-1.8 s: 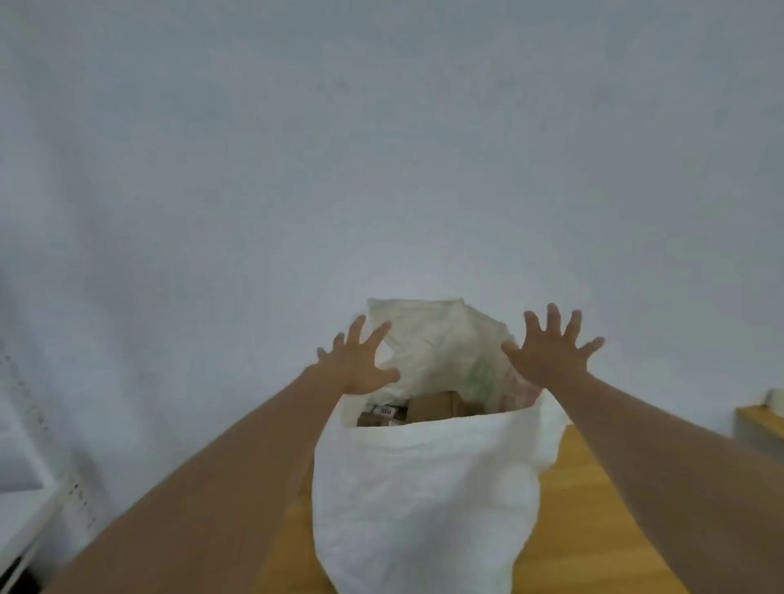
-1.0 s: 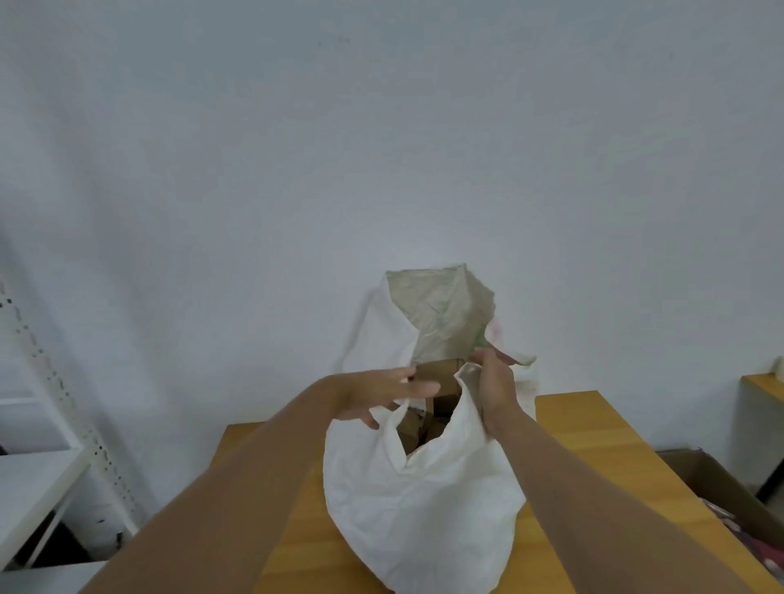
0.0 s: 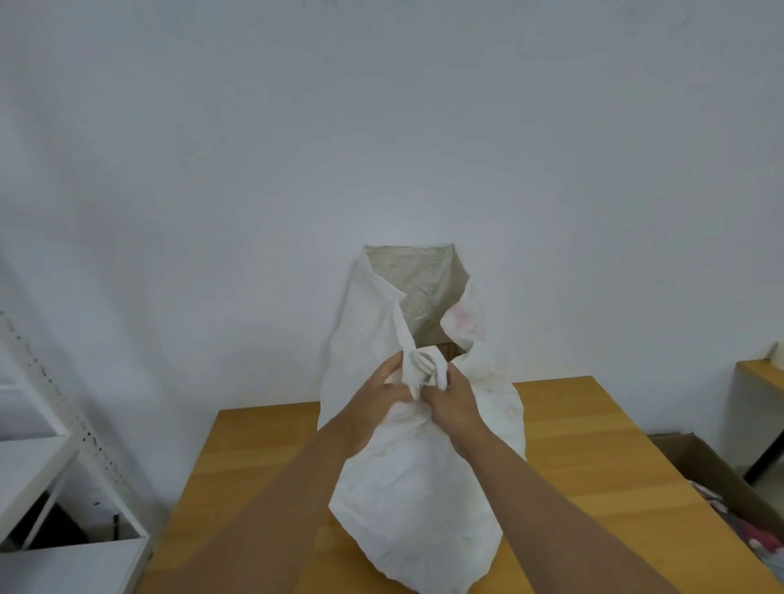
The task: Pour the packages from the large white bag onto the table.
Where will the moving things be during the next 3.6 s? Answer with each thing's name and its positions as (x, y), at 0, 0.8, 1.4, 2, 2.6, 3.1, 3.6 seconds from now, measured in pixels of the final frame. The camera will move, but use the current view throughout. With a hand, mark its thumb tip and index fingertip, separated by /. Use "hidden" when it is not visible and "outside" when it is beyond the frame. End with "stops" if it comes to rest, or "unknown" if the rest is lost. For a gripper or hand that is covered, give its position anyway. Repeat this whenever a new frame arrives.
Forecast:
large white woven bag: (420, 429) (441, 393) (433, 385) (442, 411) (444, 411) (441, 408) (442, 404)
pile of mailers and small cardboard boxes: (466, 331) (513, 288) hidden hidden hidden hidden hidden
left hand: (419, 397)/(412, 361) (389, 365)/(395, 344) (444, 346)/(437, 354) (386, 366)/(394, 352) (456, 353)/(442, 343) unknown
right hand: (420, 391)/(421, 369) (473, 352)/(487, 363) (436, 352)/(429, 360) (418, 360)/(429, 328) (434, 348)/(429, 347) (459, 353)/(451, 338) (463, 326)/(475, 328)

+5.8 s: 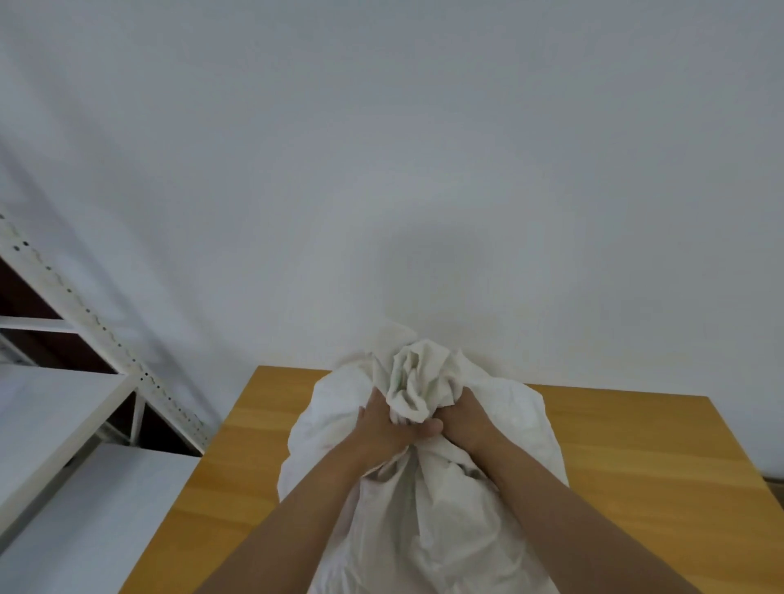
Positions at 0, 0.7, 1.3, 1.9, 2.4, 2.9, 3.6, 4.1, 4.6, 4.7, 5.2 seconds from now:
large white woven bag: (419, 472) (432, 449) (432, 452) (469, 418) (424, 460) (406, 467) (427, 457) (418, 412) (409, 445) (408, 446) (396, 449)
left hand: (448, 426)/(416, 387) (372, 346)/(375, 354) (353, 357)/(379, 349) (387, 384)/(400, 405) (322, 386)/(343, 413) (375, 414)/(358, 406) (320, 427)/(327, 433) (301, 356)/(299, 361) (336, 399)/(328, 403) (330, 397)/(322, 403) (332, 411)/(328, 407)
right hand: (427, 406)/(425, 402) (503, 397)/(552, 391) (519, 404)/(542, 417) (510, 297)/(495, 288) (362, 407)/(350, 406) (421, 371)/(408, 378) (496, 376)/(537, 379) (518, 325)/(520, 338) (447, 382)/(498, 384) (456, 391)/(495, 394) (422, 372)/(492, 389)

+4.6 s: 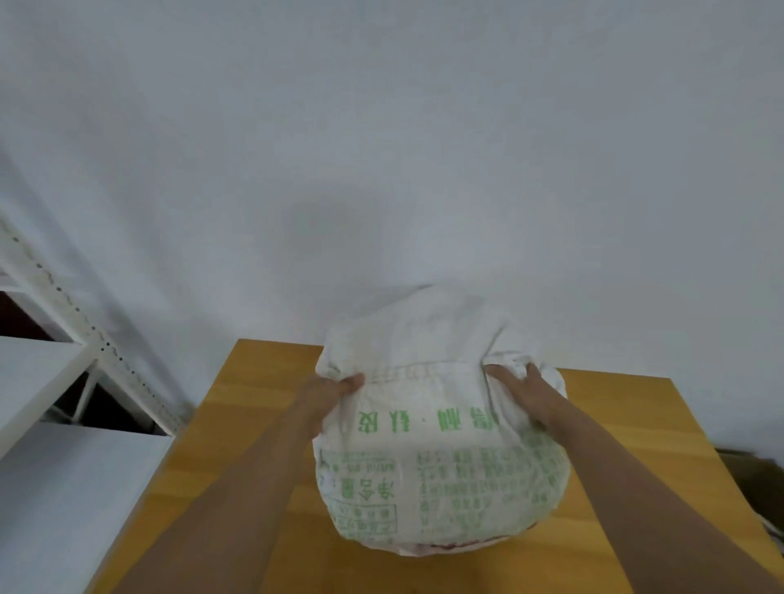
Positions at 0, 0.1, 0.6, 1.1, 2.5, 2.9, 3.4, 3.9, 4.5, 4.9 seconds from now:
large white woven bag: (437, 423) (434, 424) (425, 427) (426, 421) (422, 412) (427, 420) (420, 420) (472, 391) (506, 397) (478, 384)
left hand: (366, 376)/(341, 380) (357, 374)/(333, 379) (356, 389)/(346, 385) (369, 377)/(335, 364) (345, 350)/(332, 350) (386, 318)/(405, 329) (379, 355)/(374, 357) (413, 325)/(397, 301) (427, 319)/(414, 320) (401, 302)/(393, 308)
right hand: (482, 361)/(518, 364) (489, 370)/(516, 374) (464, 350)/(514, 369) (497, 358)/(505, 353) (494, 321)/(504, 326) (408, 354)/(432, 337) (452, 343)/(471, 313) (553, 347)/(550, 346) (570, 329)/(571, 331) (529, 315)/(535, 316)

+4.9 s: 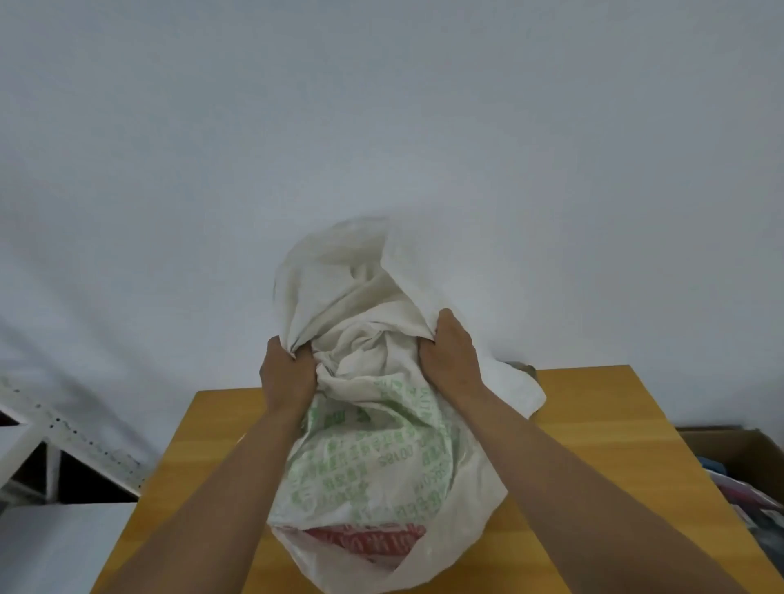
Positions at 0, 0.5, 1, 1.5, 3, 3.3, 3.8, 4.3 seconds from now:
large white woven bag: (386, 410) (332, 427) (344, 420) (342, 416) (327, 462) (317, 435) (338, 455) (363, 453)
pile of mailers and small cardboard boxes: hidden hidden hidden hidden (497, 447) (485, 451) (502, 470) (524, 477)
left hand: (302, 339)/(299, 345) (258, 348)/(260, 352) (272, 337)/(278, 334) (247, 333)/(250, 337) (251, 435)/(248, 439) (249, 395)/(248, 385) (275, 403)/(275, 402) (307, 403)/(303, 393)
right hand: (427, 333)/(432, 334) (367, 341)/(376, 345) (381, 345)/(392, 334) (360, 337)/(367, 310) (352, 410)/(358, 385) (353, 397)/(345, 375) (352, 425)/(372, 385) (380, 437)/(404, 394)

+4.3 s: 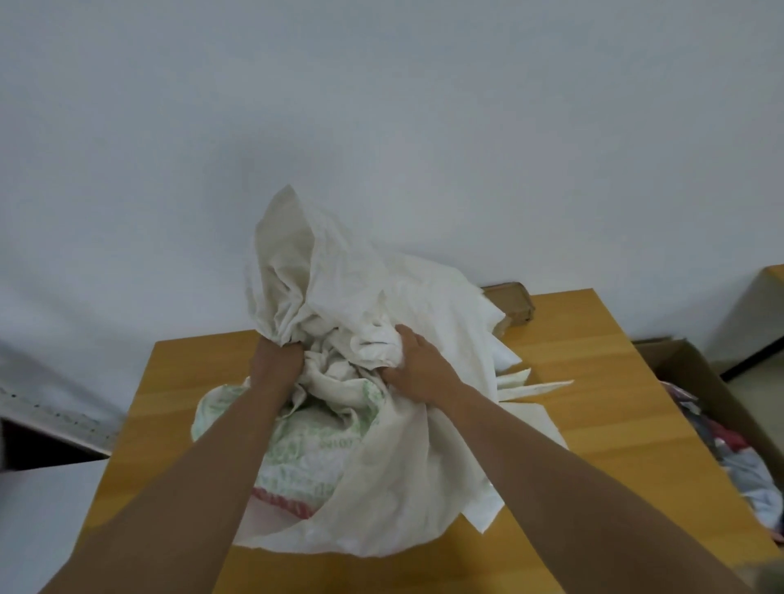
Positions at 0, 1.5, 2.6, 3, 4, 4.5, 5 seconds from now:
large white woven bag: (361, 386) (286, 350) (226, 334) (218, 345) (269, 436) (221, 421) (153, 379)
pile of mailers and small cardboard boxes: (521, 392) (486, 381) (433, 389) (431, 426) (455, 399) (386, 392) (275, 445)
left hand: (296, 341)/(289, 332) (201, 297)/(195, 278) (151, 217)/(166, 210) (183, 232)/(188, 230) (169, 354)/(79, 311) (125, 376)/(163, 392) (47, 283)/(133, 296)
right hand: (379, 369)/(398, 325) (311, 327)/(322, 315) (224, 336)/(255, 331) (234, 349)/(243, 370) (333, 336)/(321, 312) (263, 305)/(251, 314) (115, 277)/(163, 275)

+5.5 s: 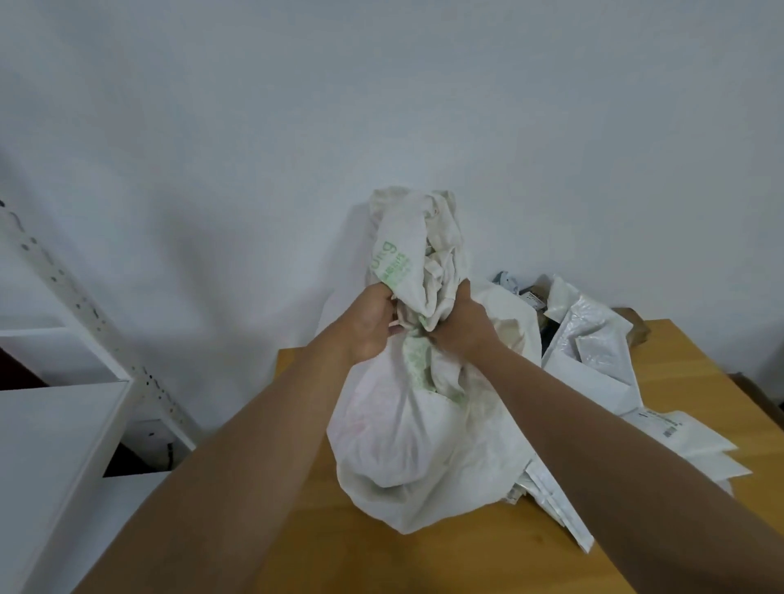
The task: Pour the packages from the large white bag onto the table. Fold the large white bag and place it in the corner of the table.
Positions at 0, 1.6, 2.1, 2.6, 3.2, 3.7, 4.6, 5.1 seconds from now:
large white woven bag: (429, 367) (456, 296) (498, 265) (519, 254) (520, 246) (560, 258) (641, 180) (657, 207)
pile of mailers and small cardboard boxes: (588, 392) (519, 447) (546, 446) (541, 444) (550, 457) (618, 470) (665, 460) (665, 460)
right hand: (420, 321)/(450, 293) (486, 236)/(508, 201) (530, 202)/(555, 163) (550, 194)/(582, 143) (542, 191)/(578, 131) (605, 180)/(629, 151) (682, 139)/(706, 84) (688, 148)/(701, 108)

